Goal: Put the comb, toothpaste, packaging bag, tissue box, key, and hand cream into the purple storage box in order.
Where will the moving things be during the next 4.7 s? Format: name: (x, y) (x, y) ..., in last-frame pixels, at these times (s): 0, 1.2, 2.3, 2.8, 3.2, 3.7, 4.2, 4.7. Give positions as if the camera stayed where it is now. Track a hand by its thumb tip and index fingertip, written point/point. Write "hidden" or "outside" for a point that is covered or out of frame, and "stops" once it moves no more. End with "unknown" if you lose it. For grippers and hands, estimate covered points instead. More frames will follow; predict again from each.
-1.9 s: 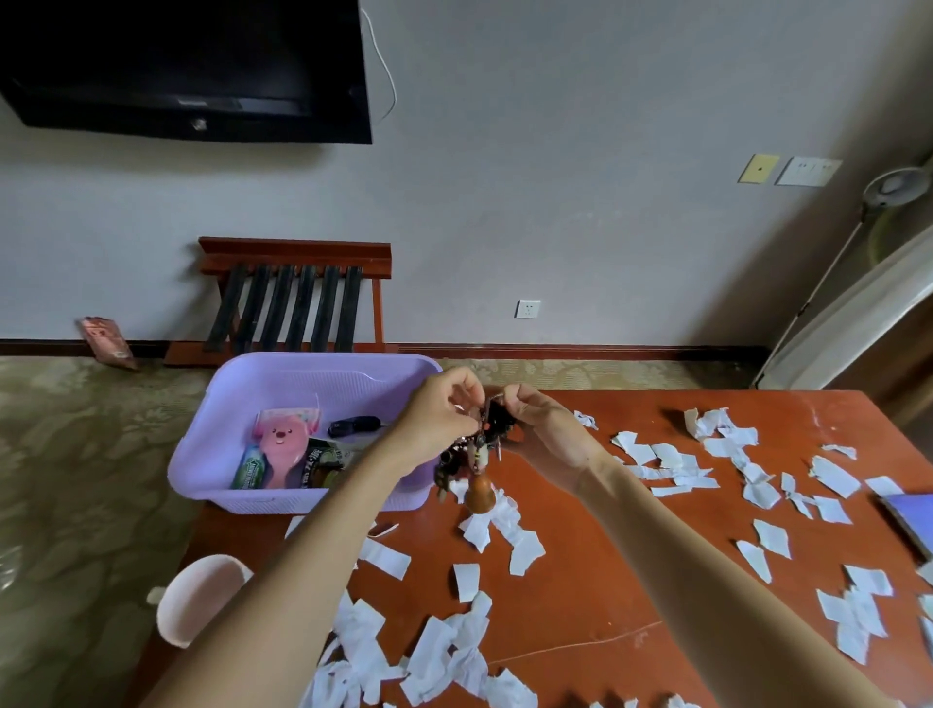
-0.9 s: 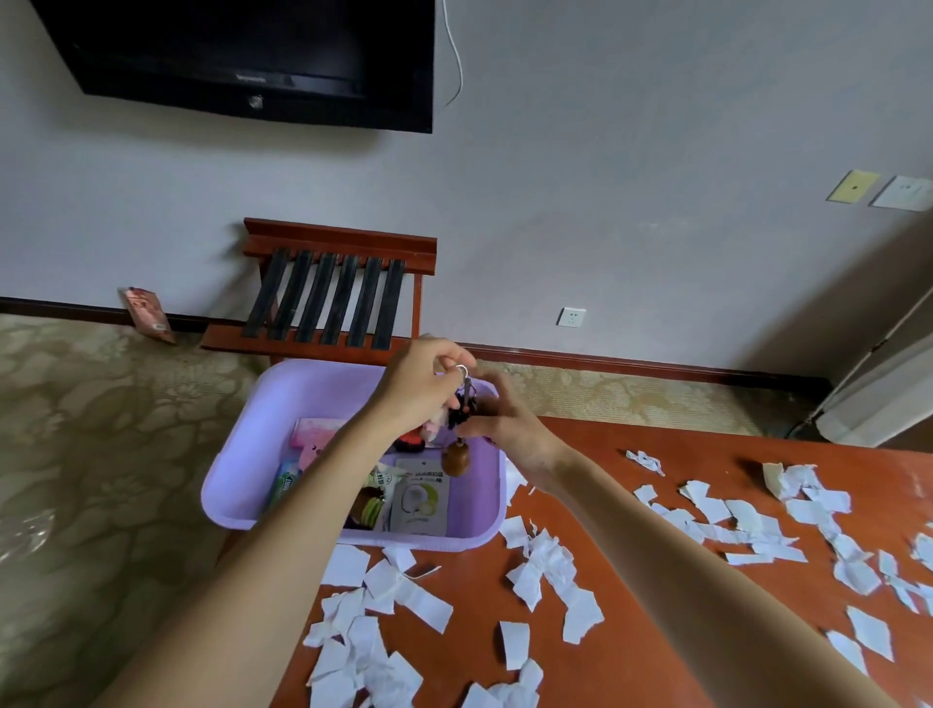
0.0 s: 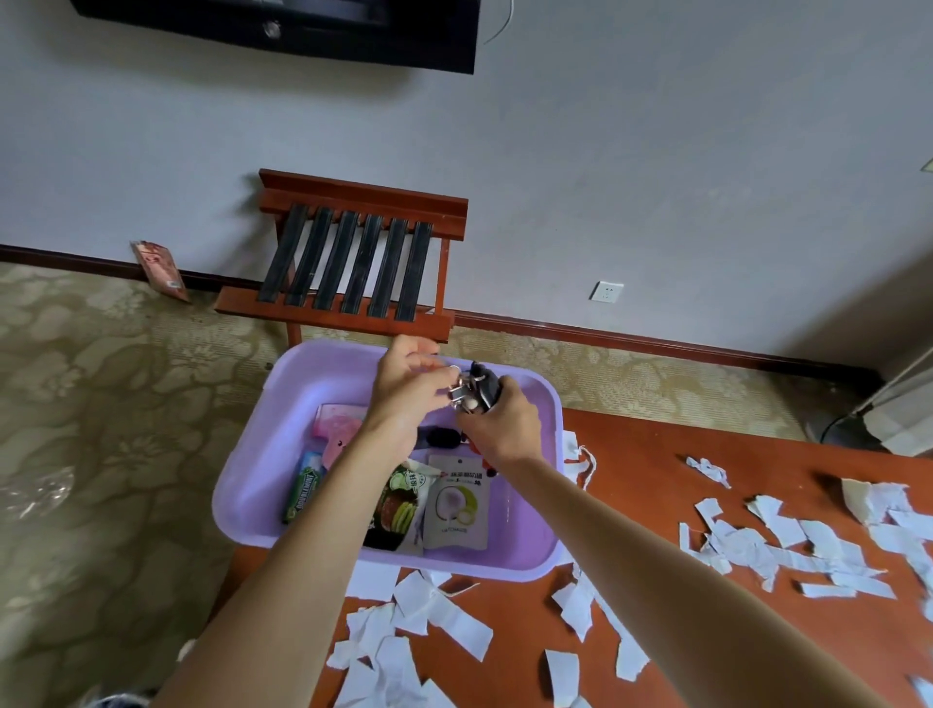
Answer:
bunch of keys with charms: (475, 394) (432, 412) (433, 409) (435, 427) (439, 437) (452, 442) stops
left hand: (452, 374)/(443, 352) (399, 389)/(396, 381) (397, 405)/(410, 402) (384, 405)/(387, 398) (389, 390)/(396, 382) (417, 408)/(429, 400) (688, 516)/(701, 515) outside
right hand: (459, 412)/(476, 399) (420, 434)/(430, 401) (437, 429)/(451, 389) (445, 452)/(454, 418) (447, 461)/(450, 419) (513, 424)/(503, 395) (808, 583)/(791, 552) outside

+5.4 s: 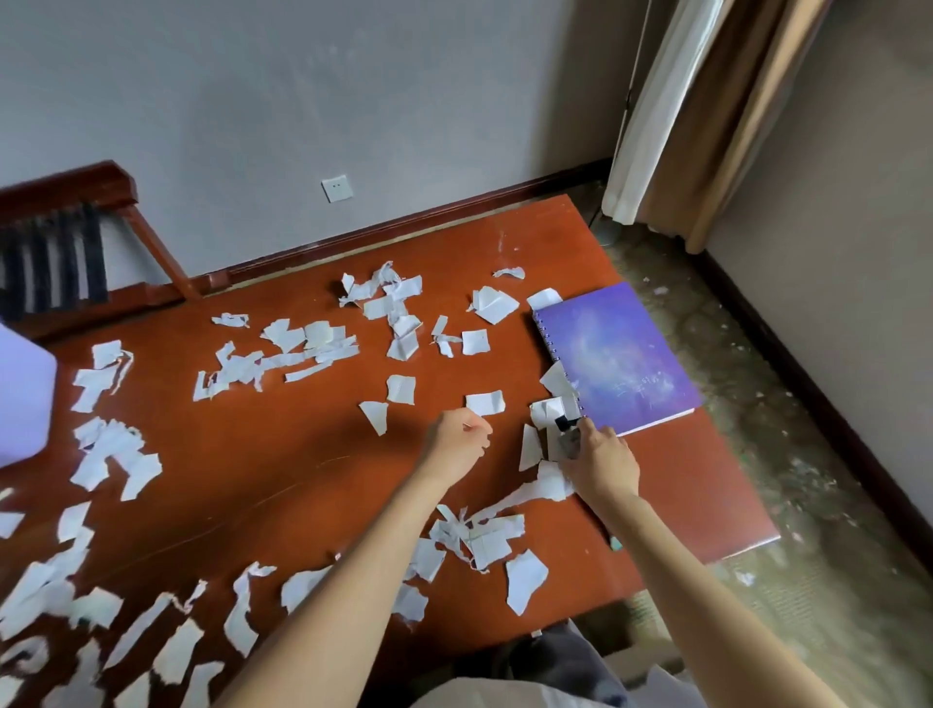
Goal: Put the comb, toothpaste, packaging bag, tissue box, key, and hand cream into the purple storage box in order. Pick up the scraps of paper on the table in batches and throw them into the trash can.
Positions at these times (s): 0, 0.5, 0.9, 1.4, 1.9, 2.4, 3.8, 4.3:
gray-green hand cream tube: (583, 467) (429, 422) (159, 391) outside (2, 423) outside hidden hidden
small bunch of white paper scraps: hidden hidden hidden hidden hidden hidden (133, 707) (89, 682)
left hand: (478, 421)/(487, 424) (422, 409)/(423, 418) (159, 433)/(161, 417) outside outside outside (121, 636)/(130, 619) outside/(120, 652)
right hand: (571, 445)/(582, 432) (415, 369)/(427, 375) (142, 347)/(169, 338) outside outside outside (238, 606)/(238, 577) (161, 690)/(168, 597)

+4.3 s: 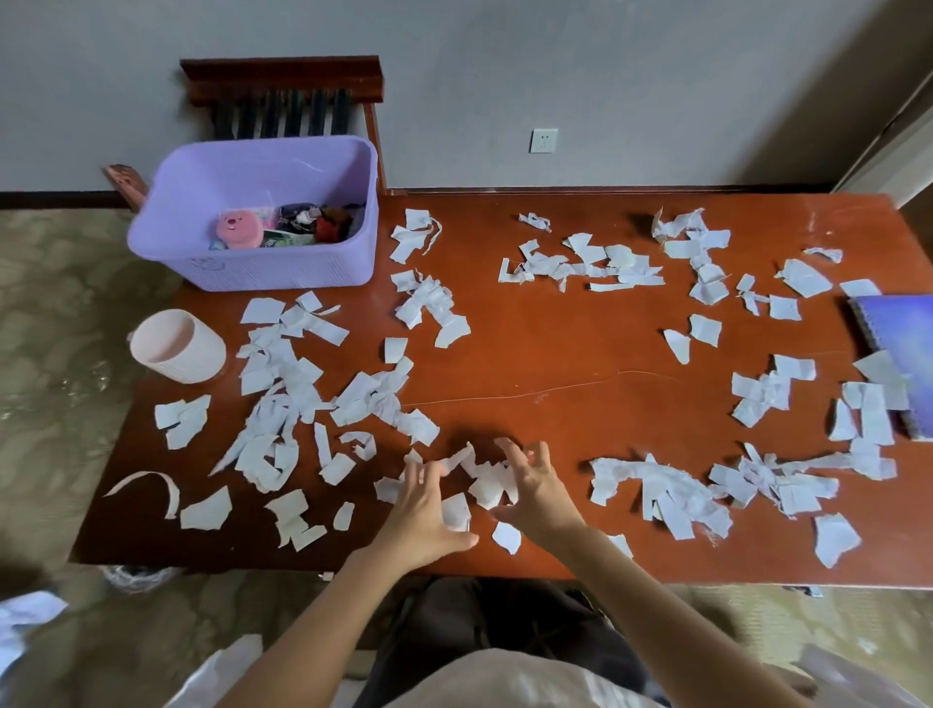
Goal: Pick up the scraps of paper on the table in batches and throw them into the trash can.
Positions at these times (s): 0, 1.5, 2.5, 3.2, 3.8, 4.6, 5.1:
small bunch of white paper scraps: (423, 482) (416, 459) (434, 416) (464, 403) (465, 392) (468, 389) (456, 391)
small bunch of white paper scraps: (493, 483) (512, 506) (552, 448) (520, 424) (540, 418) (544, 416) (523, 429)
left hand: (476, 526)/(449, 467) (444, 488)/(405, 429) (442, 436)/(419, 406) (467, 408)/(450, 396) (469, 399)/(450, 387) (474, 391)/(453, 376) (463, 394)/(443, 385)
right hand: (491, 509)/(496, 436) (499, 544)/(516, 453) (569, 429)/(559, 424) (536, 439)/(533, 419) (555, 399)/(541, 366) (543, 413)/(561, 380) (525, 431)/(532, 416)

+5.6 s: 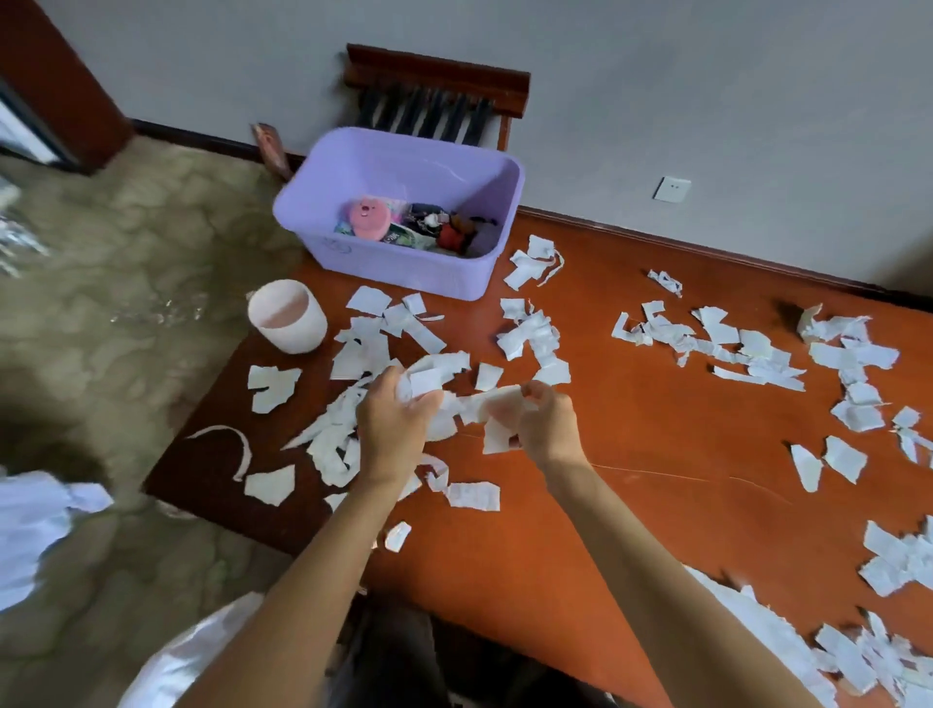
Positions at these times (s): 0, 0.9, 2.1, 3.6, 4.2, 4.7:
small bunch of white paper scraps: (423, 381) (142, 415) (239, 479) stops
small bunch of white paper scraps: (501, 415) (180, 402) (234, 470) stops
crumpled bunch of white paper scraps: (332, 441) (332, 441) (332, 441) (332, 441) (340, 417) (372, 385)
left hand: (436, 382)/(403, 360) (59, 388)/(57, 397) (139, 464)/(148, 455) (225, 420)/(214, 426) (271, 402)/(265, 357) (284, 390)/(270, 382)
right hand: (501, 399)/(514, 384) (106, 384)/(120, 376) (190, 451)/(200, 453) (272, 466)/(287, 453) (303, 437)/(362, 388) (361, 391)/(384, 370)

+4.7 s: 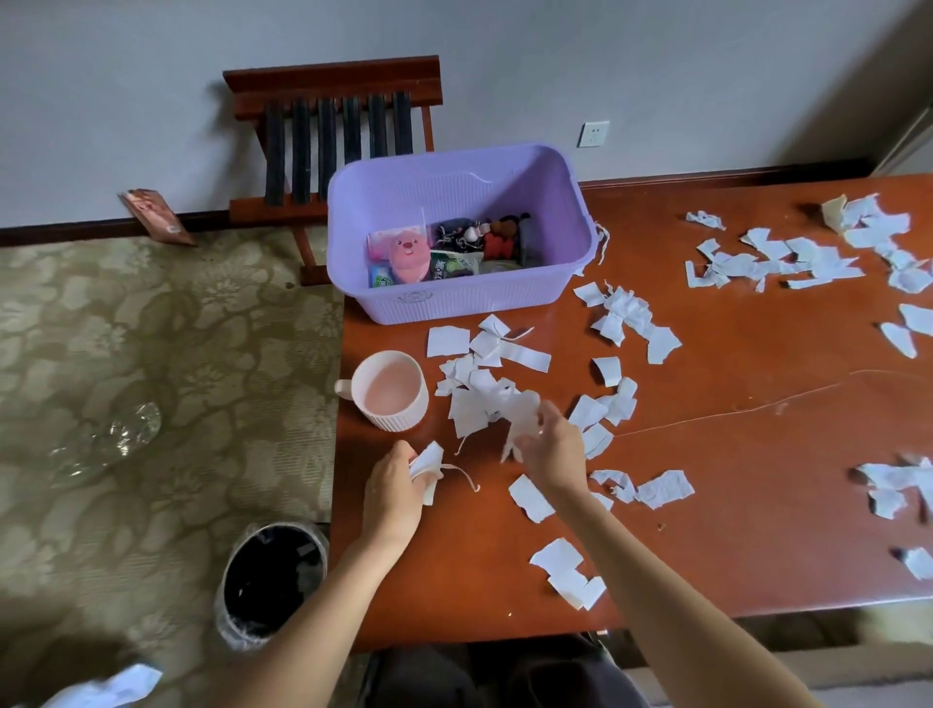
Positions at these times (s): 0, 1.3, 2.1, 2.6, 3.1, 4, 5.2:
white paper scraps with a curved strip: (429, 467) (512, 384) (249, 407) (104, 533) (227, 578) (138, 633) hidden
crumpled bunch of white paper scraps: (520, 423) (569, 384) (330, 449) (129, 557) (250, 581) (146, 640) hidden
left hand: (433, 466)/(416, 465) (514, 389)/(502, 366) (265, 421)/(267, 415) (92, 555)/(104, 533) (208, 598)/(213, 583) (125, 559)/(140, 540) (436, 426)/(443, 418)
right hand: (525, 433)/(532, 402) (582, 379)/(575, 374) (342, 434)/(354, 421) (147, 546)/(190, 514) (271, 568)/(282, 564) (184, 534)/(188, 529) (444, 424)/(490, 362)

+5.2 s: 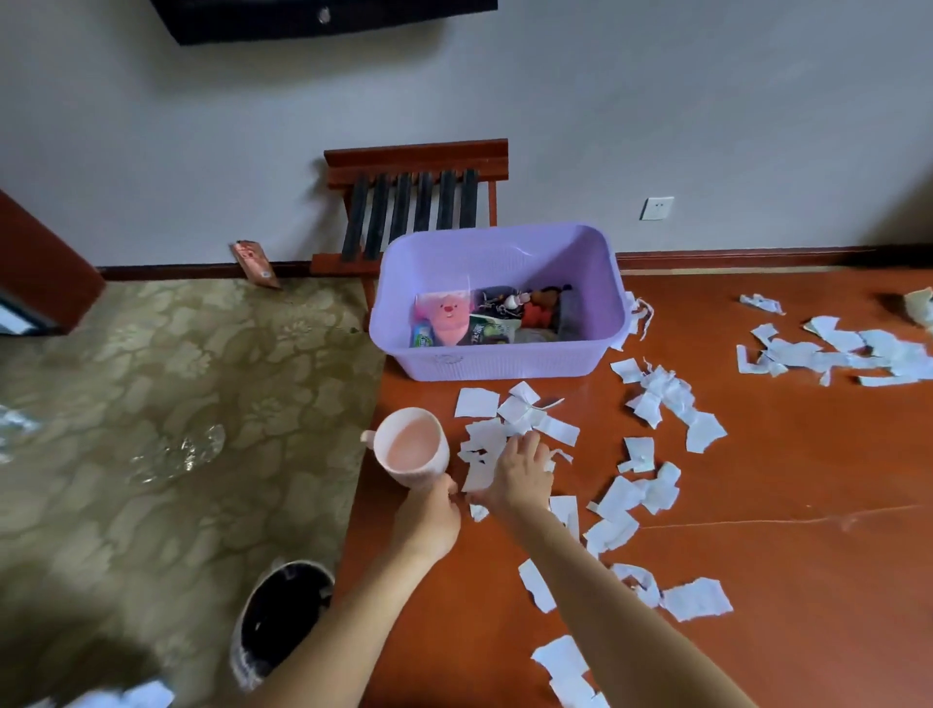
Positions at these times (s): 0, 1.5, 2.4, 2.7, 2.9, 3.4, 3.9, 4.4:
handful of white paper scraps: (481, 445) (481, 445) (495, 430) (494, 434) (497, 432) (496, 424) (511, 408) (449, 389)
handful of white paper scraps: (487, 467) (599, 475) (545, 500) (549, 492) (558, 450) (548, 420) (608, 424) (550, 426)
left hand: (449, 489)/(459, 481) (531, 485)/(537, 432) (494, 444)/(486, 409) (488, 440)/(483, 418) (492, 432)/(487, 418) (500, 426)/(496, 409) (520, 400)/(507, 388) (457, 387)/(443, 373)
right hand: (461, 487)/(515, 430) (586, 477)/(591, 442) (538, 507)/(544, 477) (545, 493)/(549, 469) (559, 445)/(563, 439) (546, 416)/(548, 405) (596, 419)/(606, 402) (540, 422)/(548, 409)

